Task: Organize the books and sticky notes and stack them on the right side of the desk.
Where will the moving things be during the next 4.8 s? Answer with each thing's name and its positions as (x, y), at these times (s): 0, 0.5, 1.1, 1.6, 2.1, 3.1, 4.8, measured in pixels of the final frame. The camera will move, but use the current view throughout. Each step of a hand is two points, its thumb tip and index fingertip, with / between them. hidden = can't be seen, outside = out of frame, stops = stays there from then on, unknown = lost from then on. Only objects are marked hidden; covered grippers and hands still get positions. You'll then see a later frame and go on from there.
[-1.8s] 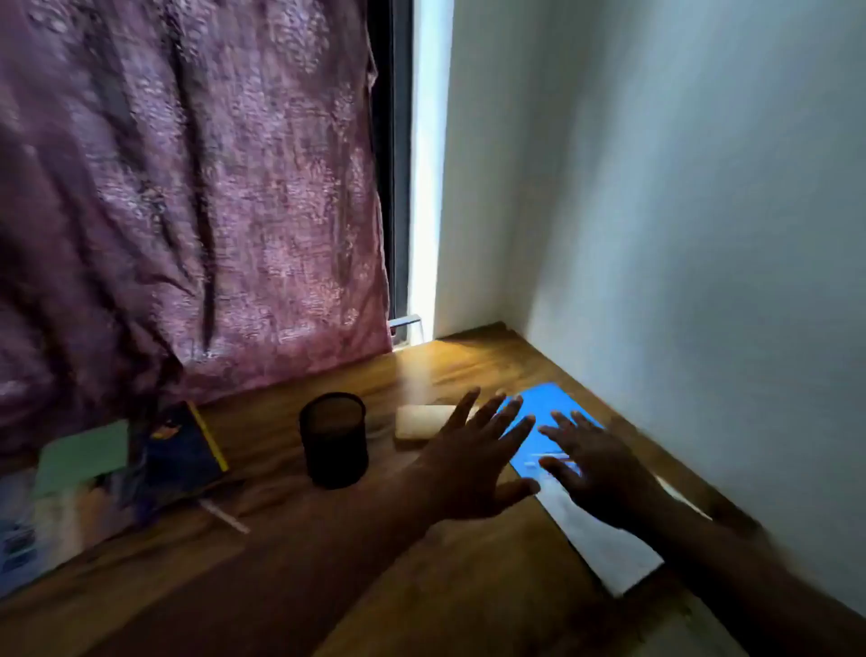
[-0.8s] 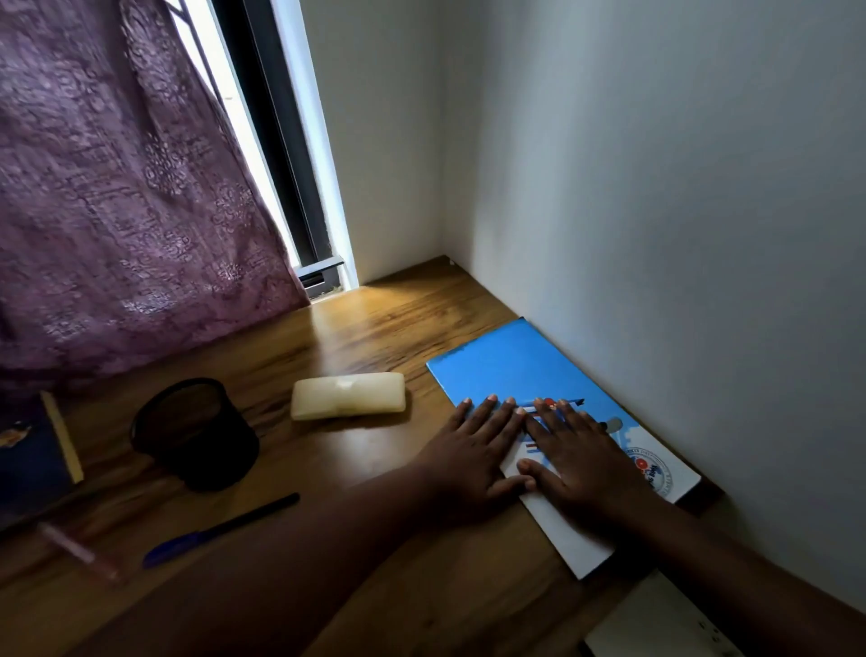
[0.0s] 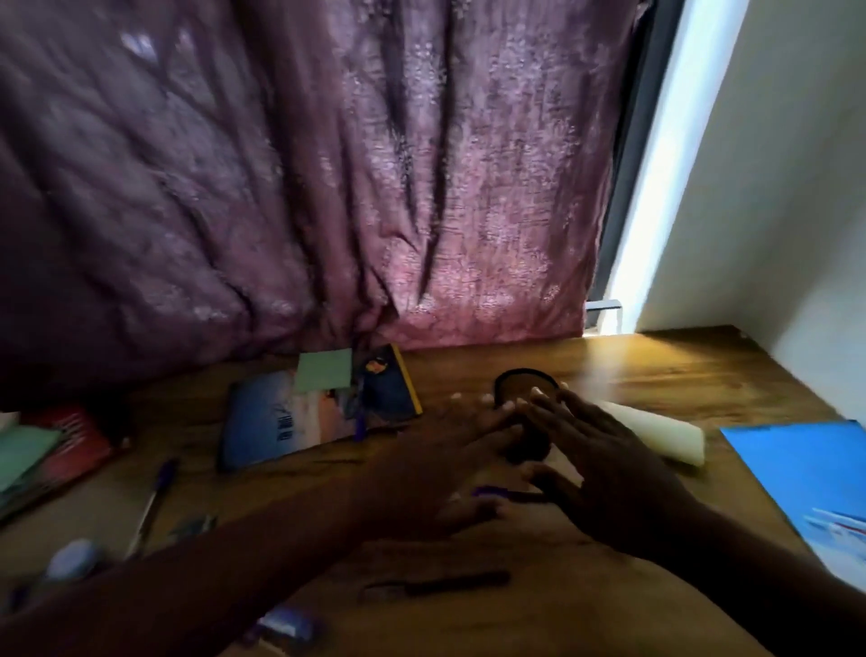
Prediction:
notebook with sunset and car cover: (322, 410) (322, 410) (322, 410) (322, 410) (322, 410) (353, 330) outside
green sticky note pad: (323, 370) (323, 370) (305, 380) (294, 472) (295, 482) stops
left hand: (511, 497)/(519, 420) (257, 462)/(251, 413) (240, 456)/(243, 409) (238, 456)/(247, 409) (250, 444)/(242, 405) (249, 309)/(244, 304) (864, 522)/(827, 460)
right hand: (525, 467)/(521, 403) (283, 407)/(298, 373) (279, 420)/(297, 390) (280, 547)/(288, 498) (273, 468)/(291, 455) (394, 335)/(395, 339) outside

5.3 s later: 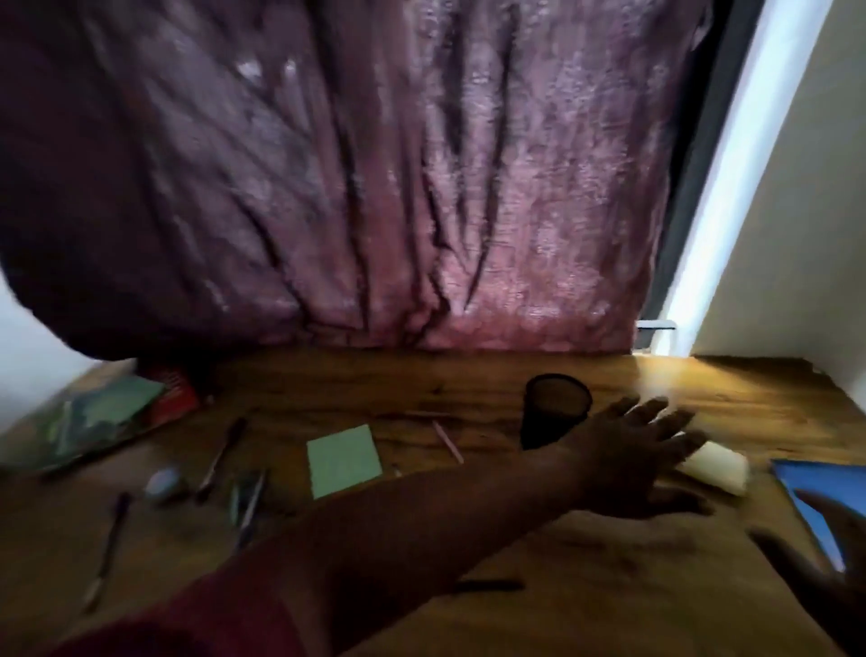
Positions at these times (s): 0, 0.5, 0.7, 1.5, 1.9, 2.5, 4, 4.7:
green and red Illustrated Book of Why: (111, 417) (111, 417) (111, 417) (111, 417) (97, 411) (107, 406) outside outside
green sticky note pad: (122, 398) (122, 398) (122, 398) (215, 384) (237, 379) stops

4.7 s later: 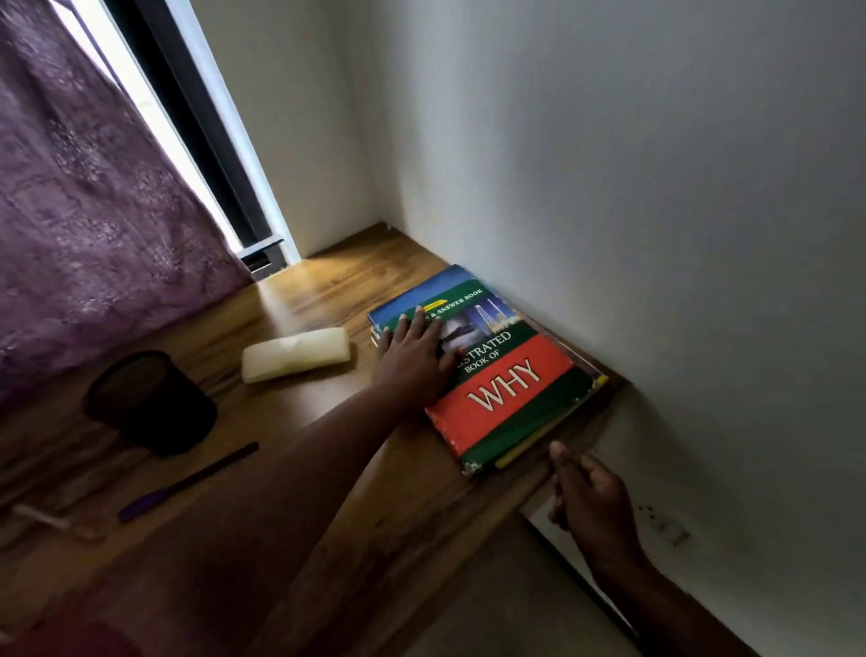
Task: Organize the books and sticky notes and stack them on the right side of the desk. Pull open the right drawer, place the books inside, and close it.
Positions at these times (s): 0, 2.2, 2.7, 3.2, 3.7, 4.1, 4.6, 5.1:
notebook with sunset and car cover: (440, 283) (440, 283) (440, 283) (440, 283) (430, 295) (429, 316) (464, 377) (534, 510)
green and red Illustrated Book of Why: (484, 373) (488, 385) (488, 385) (488, 385) (493, 368) (490, 387) (552, 483) outside
left hand: (460, 344)/(440, 315) (381, 650)/(340, 585) outside/(374, 622) (438, 438)/(440, 466) (474, 374)/(467, 394) (473, 405)/(477, 417) (500, 505)/(494, 509) outside
right hand: (554, 441)/(555, 487) outside outside (558, 404)/(565, 371) (505, 370)/(531, 355) (506, 377)/(514, 370) (576, 453)/(580, 443) (715, 653)/(716, 635)

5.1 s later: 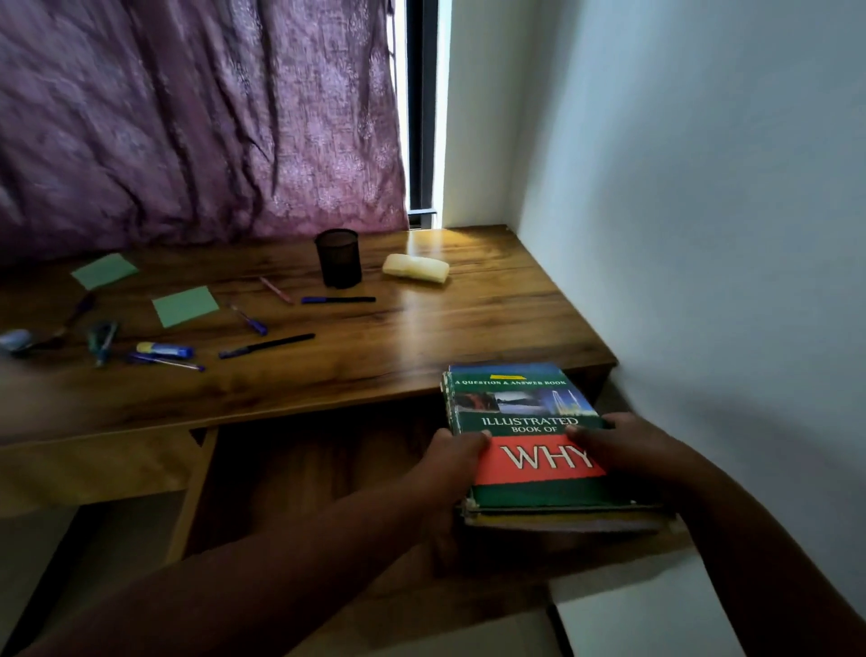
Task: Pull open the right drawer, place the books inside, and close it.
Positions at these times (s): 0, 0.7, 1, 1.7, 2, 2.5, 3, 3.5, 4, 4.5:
green and red Illustrated Book of Why: (530, 436) (529, 473) (519, 450) (522, 449) (522, 449) (522, 449) (522, 449) hidden hidden hidden
wooden desk drawer: (386, 508) (386, 508) (386, 508) (386, 508) (414, 506) (414, 495) (412, 441) (415, 449) (413, 450) (408, 458)
left hand: (487, 434)/(474, 439) (484, 476)/(477, 493) (481, 449)/(468, 463) (507, 517)/(480, 484) (447, 607)/(407, 542) (432, 559)/(386, 475) (416, 433)/(374, 382) (409, 417)/(371, 385) (407, 404)/(371, 383) (406, 409)/(380, 386)
right hand: (561, 426)/(572, 438) (555, 459)/(568, 460) (539, 439)/(548, 429) (520, 515)/(513, 485) (497, 562)/(485, 503) (475, 536)/(480, 454) (451, 432)/(462, 369) (449, 412)/(460, 373) (454, 399)/(460, 367) (457, 404)/(465, 378)

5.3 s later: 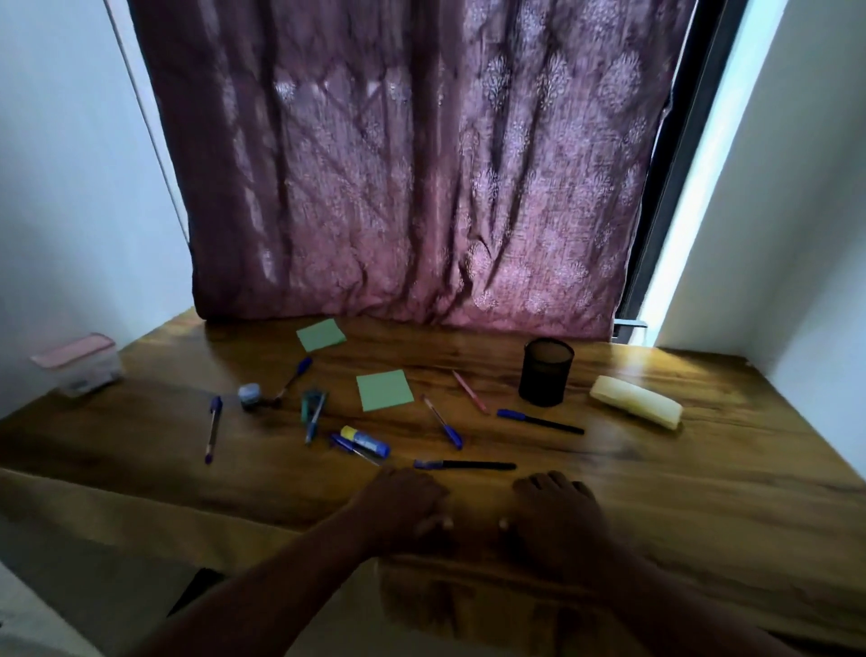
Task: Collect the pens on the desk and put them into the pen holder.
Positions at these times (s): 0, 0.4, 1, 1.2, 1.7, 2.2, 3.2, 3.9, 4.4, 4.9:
clear pen with blue cap: (444, 423) (444, 423) (460, 389) (496, 331) (546, 313) (550, 344) (550, 344) (550, 344) hidden hidden
black pen with clear cap: (465, 465) (465, 465) (461, 429) (520, 356) (576, 314) (562, 341) (550, 315) hidden hidden hidden
pink pen: (470, 392) (470, 392) (470, 392) (470, 392) (470, 392) (470, 392) (514, 295) (548, 328) hidden hidden
black pen with blue cap: (540, 421) (540, 421) (540, 421) (540, 421) (540, 421) (540, 421) (563, 330) (562, 336) hidden hidden
left hand: (451, 519)/(444, 491) (433, 415)/(453, 400) (456, 387)/(459, 389) (497, 336)/(496, 328) (549, 314)/(545, 304) (536, 335)/(534, 334) (513, 314)/(512, 305) (548, 332)/(543, 331) (490, 333)/(491, 330) (321, 384)/(315, 388)
right hand: (498, 518)/(511, 487) (446, 463)/(444, 445) (453, 424)/(447, 418) (515, 335)/(523, 323) (580, 292)/(597, 270) (559, 335)/(574, 307) (563, 305)/(566, 295) (559, 318)/(565, 316) (518, 324)/(517, 317) (362, 422)/(363, 423)

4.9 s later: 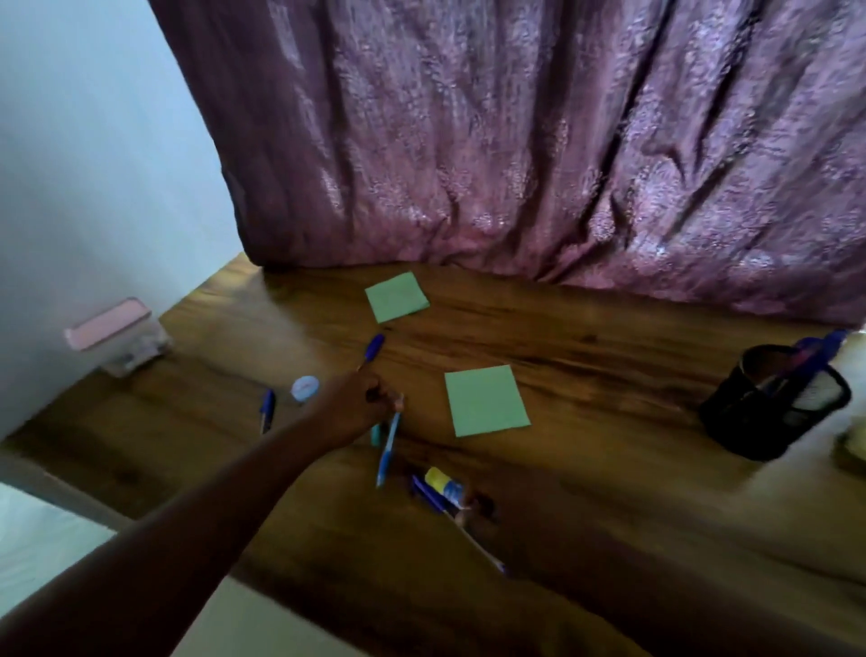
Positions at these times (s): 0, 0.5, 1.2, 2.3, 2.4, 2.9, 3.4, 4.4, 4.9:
light blue pen: (388, 442) (388, 442) (385, 430) (509, 360) (591, 340) (833, 327) (790, 364) hidden hidden
clear pen with blue cap: (457, 523) (415, 493) (414, 480) (591, 429) (682, 393) outside (798, 356) hidden hidden
left hand: (393, 404)/(384, 409) (413, 397)/(387, 399) (404, 394)/(385, 402) (530, 318)/(504, 337) (597, 295)/(575, 315) (821, 304)/(805, 318) (776, 361)/(763, 355) unknown
right hand: (454, 506)/(455, 495) (385, 484)/(391, 460) (384, 471)/(396, 460) (610, 340)/(605, 346) (740, 304)/(731, 312) outside (843, 343)/(849, 346) unknown

